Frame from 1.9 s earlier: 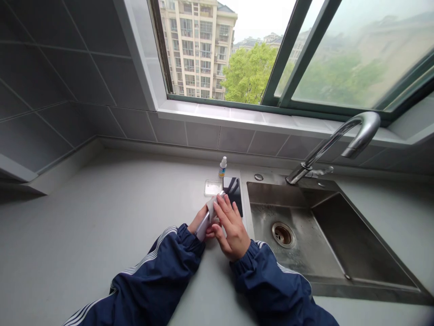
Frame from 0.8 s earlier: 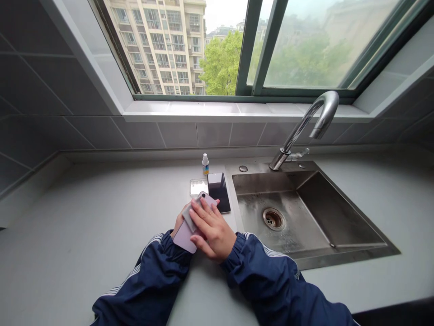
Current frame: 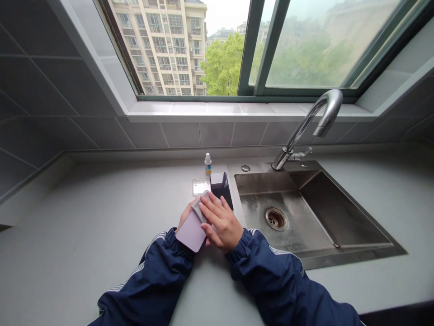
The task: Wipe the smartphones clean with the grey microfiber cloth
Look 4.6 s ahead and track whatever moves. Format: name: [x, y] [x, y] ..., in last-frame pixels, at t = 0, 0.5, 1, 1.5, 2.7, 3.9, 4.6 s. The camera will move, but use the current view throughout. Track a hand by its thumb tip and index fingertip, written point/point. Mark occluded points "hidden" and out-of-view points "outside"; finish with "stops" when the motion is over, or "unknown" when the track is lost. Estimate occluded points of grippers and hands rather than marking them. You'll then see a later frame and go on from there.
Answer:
pink smartphone: [198, 223] [200, 217] [196, 210] [193, 210] [194, 210] [195, 209] [198, 206]
grey microfiber cloth: [202, 207] [211, 200] [193, 226] [195, 223] [195, 223] [193, 223] [200, 212]
left hand: [201, 198]/[219, 207] [196, 194]/[215, 200] [185, 190]/[208, 189] [175, 191]/[200, 186] [177, 192]/[200, 187] [186, 194]/[207, 189] [190, 195]/[207, 188]
right hand: [204, 225]/[199, 205] [213, 211]/[208, 198] [189, 257]/[183, 233] [189, 249]/[184, 226] [196, 243]/[184, 223] [202, 250]/[184, 223] [207, 235]/[194, 209]

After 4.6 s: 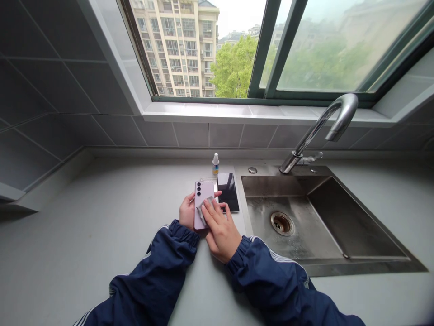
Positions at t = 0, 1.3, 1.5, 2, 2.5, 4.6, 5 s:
pink smartphone: [205, 205] [213, 215] [213, 215] [213, 215] hidden hidden [211, 215]
grey microfiber cloth: [206, 210] [218, 196] [213, 199] [217, 198] [211, 203] [216, 198] [212, 204]
left hand: [198, 193]/[214, 188] [211, 204]/[212, 196] unknown
right hand: [212, 233]/[201, 207] [216, 214]/[212, 192] [212, 217]/[207, 197] [213, 214]/[212, 193] [210, 220]/[205, 204] [215, 214]/[209, 198] [213, 219]/[204, 205]

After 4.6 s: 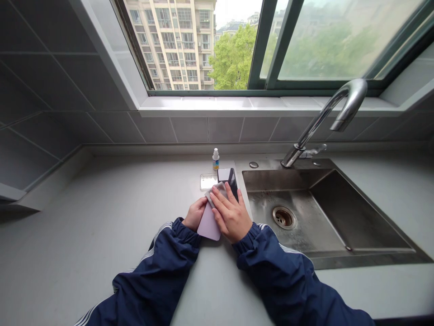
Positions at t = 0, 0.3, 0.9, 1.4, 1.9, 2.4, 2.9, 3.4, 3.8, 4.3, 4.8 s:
pink smartphone: hidden [212, 210] [210, 208] [211, 208] [212, 209] [213, 210] [205, 201] [206, 201] [206, 200] [205, 199] [205, 196]
grey microfiber cloth: [216, 194] [213, 200] [207, 208] [213, 202] [215, 196] [223, 191] [228, 190] [230, 198] [223, 196] [216, 199] [216, 197]
right hand: [216, 210]/[210, 194] [214, 215]/[205, 201] [207, 224]/[200, 210] [213, 215]/[207, 201] [215, 211]/[208, 196] [223, 202]/[216, 193] [233, 190]/[230, 187] [235, 188]/[230, 186] [227, 194]/[222, 194] [220, 203]/[214, 203] [220, 204]/[213, 202]

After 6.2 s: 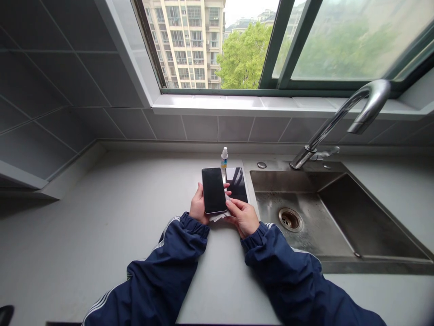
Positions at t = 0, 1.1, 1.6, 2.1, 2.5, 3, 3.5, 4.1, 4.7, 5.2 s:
pink smartphone: [214, 191] [222, 199] [226, 207] [223, 201] [218, 199] [217, 195] [223, 199] [227, 207] [223, 201] [218, 194]
grey microfiber cloth: [222, 213] [235, 183] [235, 183] [221, 194] [218, 209] [217, 204] [222, 196] [233, 185] [237, 185] [224, 198]
left hand: [201, 182]/[225, 182] [208, 185]/[228, 183] [217, 187]/[235, 183] [207, 186]/[228, 184] [198, 184]/[224, 183] [195, 184]/[227, 188] [203, 186]/[230, 187] [212, 188]/[233, 185] [204, 184]/[230, 184] [197, 182]/[222, 179]
right hand: [226, 201]/[225, 199] [229, 203]/[226, 186] [227, 203]/[232, 181] [214, 220]/[210, 199] [218, 224]/[208, 219] [214, 229]/[204, 221] [217, 218]/[209, 202] [231, 200]/[224, 186] [235, 200]/[228, 190] [223, 216]/[215, 204]

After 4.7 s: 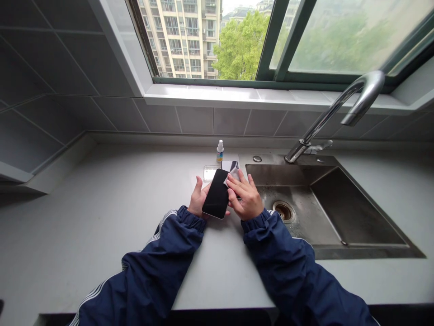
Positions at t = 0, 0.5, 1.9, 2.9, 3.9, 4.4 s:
pink smartphone: [218, 194] [213, 187] [215, 188] [210, 188] [221, 198] [211, 190]
grey microfiber cloth: [232, 177] [219, 190] [216, 194] [210, 198] [227, 181] [209, 204]
left hand: [199, 177]/[225, 177] [191, 175]/[217, 172] [191, 178]/[218, 174] [185, 177]/[215, 173] [208, 183]/[230, 179] [187, 177]/[219, 176]
right hand: [230, 192]/[223, 182] [218, 208]/[209, 197] [207, 219]/[204, 193] [204, 224]/[198, 203] [219, 200]/[225, 176] [205, 225]/[200, 208]

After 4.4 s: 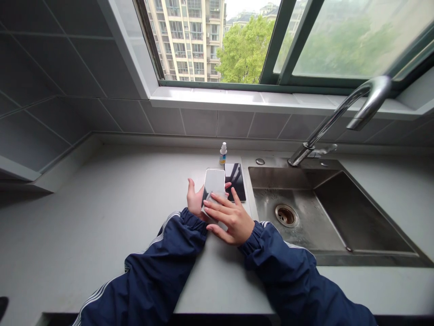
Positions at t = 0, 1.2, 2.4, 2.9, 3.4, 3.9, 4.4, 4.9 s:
grey microfiber cloth: [213, 206] [213, 207] [223, 196] [229, 184] [215, 199] [216, 194] [231, 183] [212, 205]
left hand: [191, 179]/[222, 179] [192, 178]/[222, 178] [208, 179]/[223, 177] [210, 181]/[230, 181] [208, 182]/[226, 184] [208, 180]/[223, 180] [223, 186]/[230, 180] [215, 184]/[224, 178]
right hand: [208, 227]/[203, 210] [211, 221]/[204, 211] [222, 207]/[215, 198] [223, 203]/[222, 183] [212, 222]/[204, 208] [214, 217]/[212, 192] [227, 198]/[230, 176] [213, 222]/[207, 204]

